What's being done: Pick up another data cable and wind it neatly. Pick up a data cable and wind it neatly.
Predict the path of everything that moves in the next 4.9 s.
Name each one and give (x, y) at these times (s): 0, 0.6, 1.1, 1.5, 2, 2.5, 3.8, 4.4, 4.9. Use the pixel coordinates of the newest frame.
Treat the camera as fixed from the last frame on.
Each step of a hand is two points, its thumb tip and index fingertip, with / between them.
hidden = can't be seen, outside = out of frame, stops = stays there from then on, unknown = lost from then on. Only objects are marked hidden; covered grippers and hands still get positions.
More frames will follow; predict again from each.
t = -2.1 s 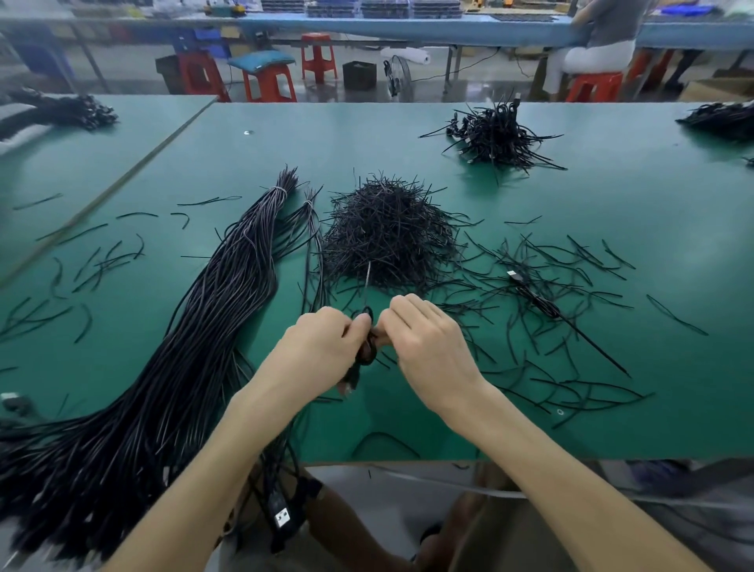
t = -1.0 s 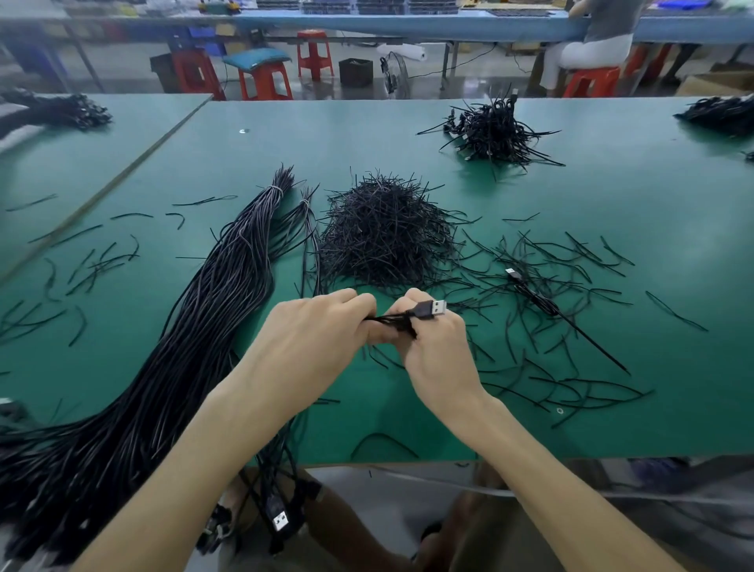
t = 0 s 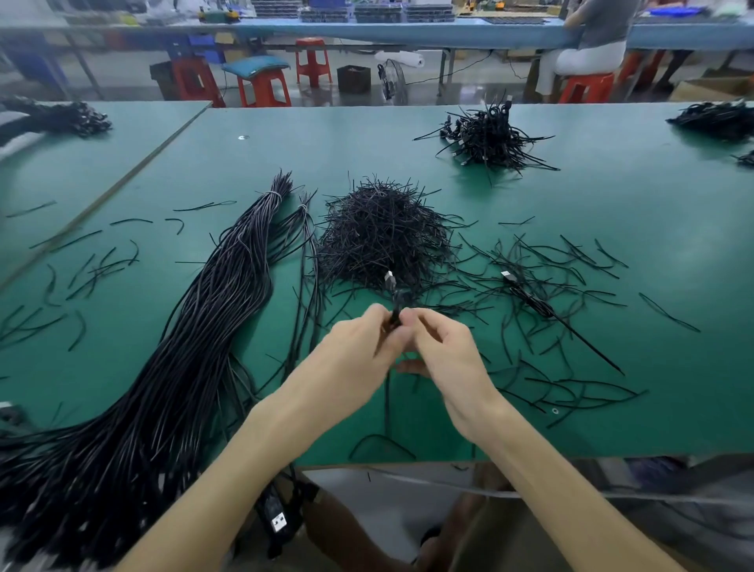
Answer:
black USB data cable: (395, 316) (509, 280) (511, 290) stops
black USB data cable: hidden (299, 322) (307, 304) (370, 335) (382, 286) (373, 282) (371, 312) (364, 287) (367, 299)
left hand: (406, 324)/(395, 333) (309, 333)/(289, 335) (304, 315)/(294, 326) (368, 337)/(362, 354) (343, 324)/(333, 356) (366, 288)/(367, 302) (307, 313)/(307, 312) (343, 282)/(344, 283) (341, 302)/(336, 297)
right hand: (405, 313)/(387, 325) (514, 277)/(522, 282) (442, 319)/(433, 291) (407, 330)/(371, 314) (445, 295)/(437, 265) (398, 294)/(387, 283) (438, 308)/(436, 300) (371, 304)/(385, 276) (398, 297)/(388, 319)

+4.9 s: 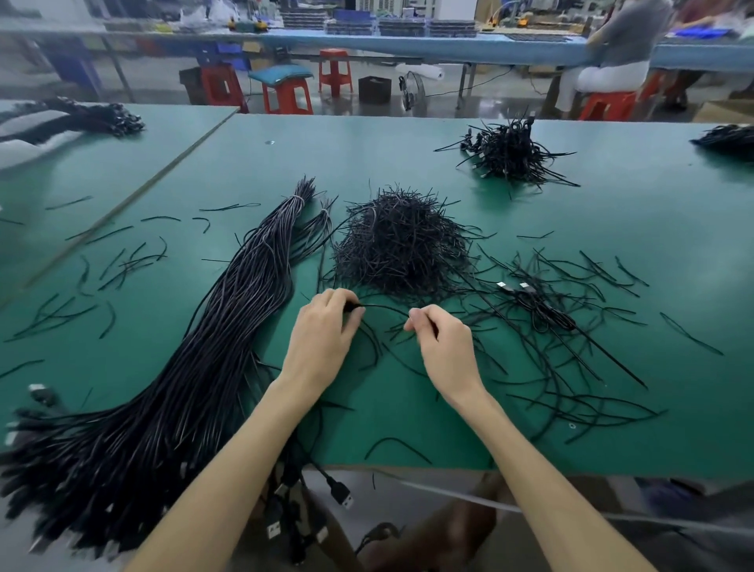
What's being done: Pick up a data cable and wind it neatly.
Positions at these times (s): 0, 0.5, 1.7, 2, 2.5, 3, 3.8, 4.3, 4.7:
black USB data cable: (386, 308) (381, 306) (396, 320) (358, 304) (368, 313) (398, 313) (366, 328) (379, 348) (379, 349)
left hand: (361, 309)/(356, 304) (359, 303)/(348, 299) (390, 330)/(408, 335) (340, 275)/(387, 266) (379, 304)/(414, 323) (409, 300)/(408, 363) (350, 301)/(357, 303) (383, 317)/(390, 342) (380, 321)/(390, 349)
right hand: (418, 307)/(408, 329) (413, 314)/(406, 328) (406, 284)/(430, 342) (382, 313)/(403, 369) (389, 289)/(407, 342) (417, 270)/(435, 326) (371, 345)/(383, 324) (379, 365)/(374, 323) (366, 365)/(369, 334)

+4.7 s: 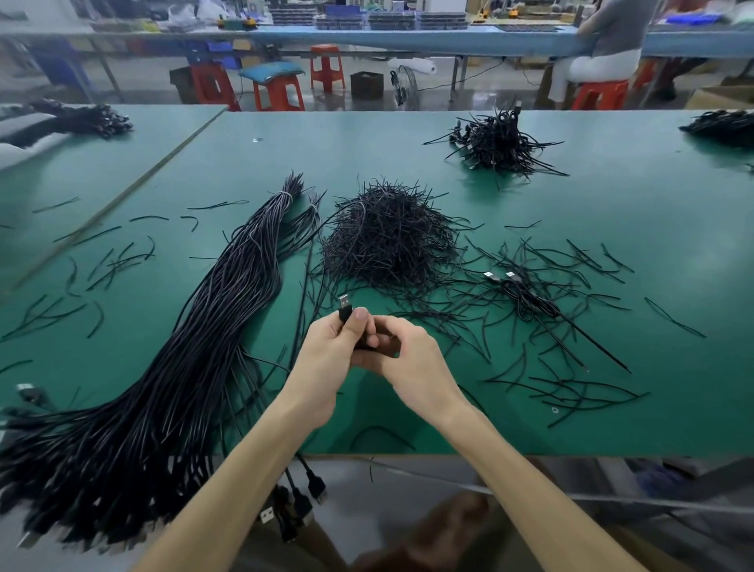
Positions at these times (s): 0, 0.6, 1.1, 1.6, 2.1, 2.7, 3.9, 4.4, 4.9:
black USB data cable: (362, 337) (366, 339) (368, 349) (372, 351) (371, 359) (337, 301) (348, 302) (351, 304) (354, 304)
black twist tie: hidden hidden hidden hidden hidden hidden (433, 312) (428, 303) (366, 317)
left hand: (362, 310)/(373, 337) (370, 332)/(381, 352) (367, 342)/(368, 347) (371, 346)/(363, 345) (376, 367)/(376, 374) (330, 294)/(335, 329) (340, 299)/(345, 333) (342, 300)/(346, 335) (345, 298)/(351, 333)
right hand: (349, 353)/(352, 323) (368, 360)/(370, 362) (358, 369)/(368, 332) (368, 370)/(378, 361) (394, 366)/(377, 364) (406, 336)/(416, 318) (457, 325)/(439, 320) (440, 297)/(429, 297) (372, 316)/(370, 313)

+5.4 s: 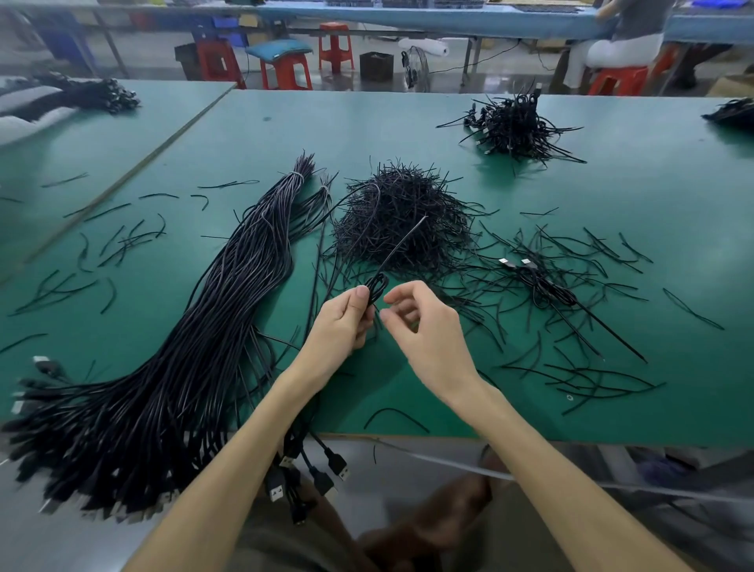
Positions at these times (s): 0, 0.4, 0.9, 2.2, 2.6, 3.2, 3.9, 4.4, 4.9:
black USB data cable: (375, 290) (384, 297) (380, 306) (371, 306) (386, 303) (400, 300) (388, 311) (383, 285) (371, 322)
black twist tie: (381, 307) (376, 305) (373, 313) hidden hidden hidden (389, 316) (397, 286) (382, 308)
left hand: (364, 284)/(365, 318) (371, 294)/(367, 325) (373, 295)/(396, 306) (356, 286)/(372, 331) (391, 299)/(400, 288) (376, 315)/(398, 307) (390, 308)/(396, 311) (380, 301)/(390, 283) (383, 296)/(377, 297)
right hand: (383, 311)/(387, 304) (369, 308)/(381, 276) (368, 323)/(367, 292) (377, 311)/(380, 335) (397, 312)/(391, 333) (410, 296)/(407, 325) (399, 311)/(399, 343) (401, 286)/(402, 311) (390, 301)/(390, 333)

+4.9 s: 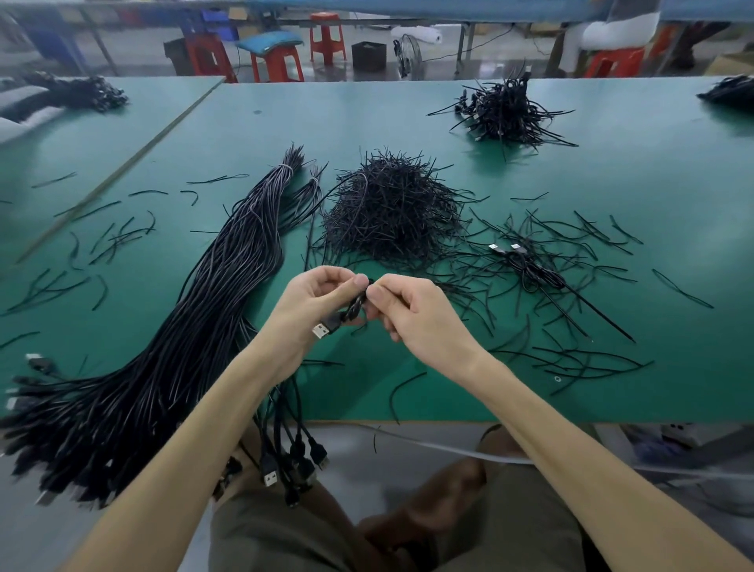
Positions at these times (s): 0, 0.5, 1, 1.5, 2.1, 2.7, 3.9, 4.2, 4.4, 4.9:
black USB data cable: (352, 305) (368, 299) (357, 289) (363, 289) (390, 297) (515, 261) (509, 271) stops
black USB data cable: hidden hidden hidden hidden hidden (309, 289) (362, 294) (358, 305) (330, 320) (321, 273)
left hand: (365, 280)/(362, 283) (367, 302)/(378, 289) (358, 298)/(367, 282) (350, 294)/(358, 287) (380, 297)/(399, 294) (305, 295)/(291, 297) (354, 303)/(350, 328) (364, 312)/(354, 350) (348, 350)/(334, 384) (327, 263)/(330, 297)
right hand: (374, 285)/(374, 317) (380, 287)/(386, 316) (371, 289)/(381, 318) (381, 293)/(385, 319) (395, 290)/(391, 310) (511, 250)/(536, 252) (374, 289)/(375, 277) (387, 305)/(359, 298) (368, 292)/(340, 285) (341, 266)/(331, 222)

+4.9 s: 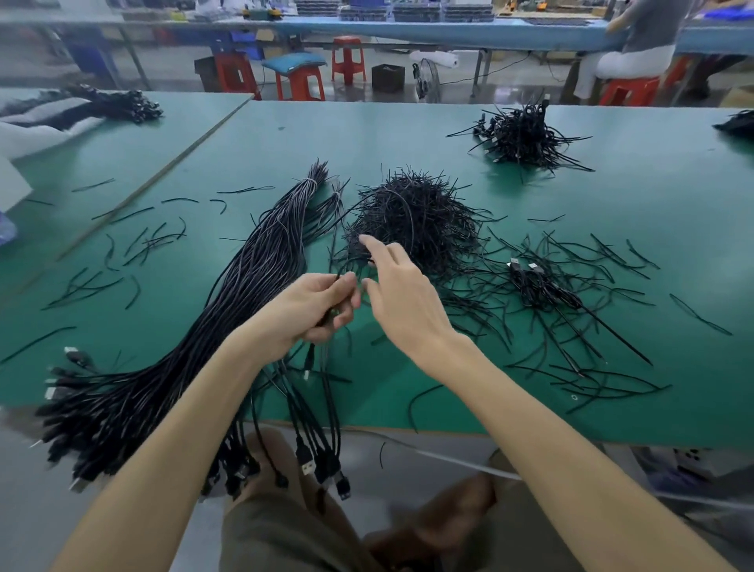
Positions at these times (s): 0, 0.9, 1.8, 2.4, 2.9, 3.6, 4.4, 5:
black USB data cable: (349, 283) (365, 313) (413, 289) (425, 316) (382, 305) (389, 311) (389, 299) (377, 318)
left hand: (356, 273)/(356, 306) (336, 256)/(344, 271) (410, 291)/(428, 279) (416, 331)/(402, 377) (364, 266)/(407, 268) (365, 263)/(369, 303) (381, 276)/(426, 292) (355, 276)/(373, 302)
right hand: (368, 277)/(360, 235) (387, 349)/(388, 362) (429, 290)/(426, 332) (445, 270)/(472, 317) (405, 280)/(415, 333) (401, 326)/(429, 347) (393, 302)/(390, 335) (386, 320)/(412, 313)

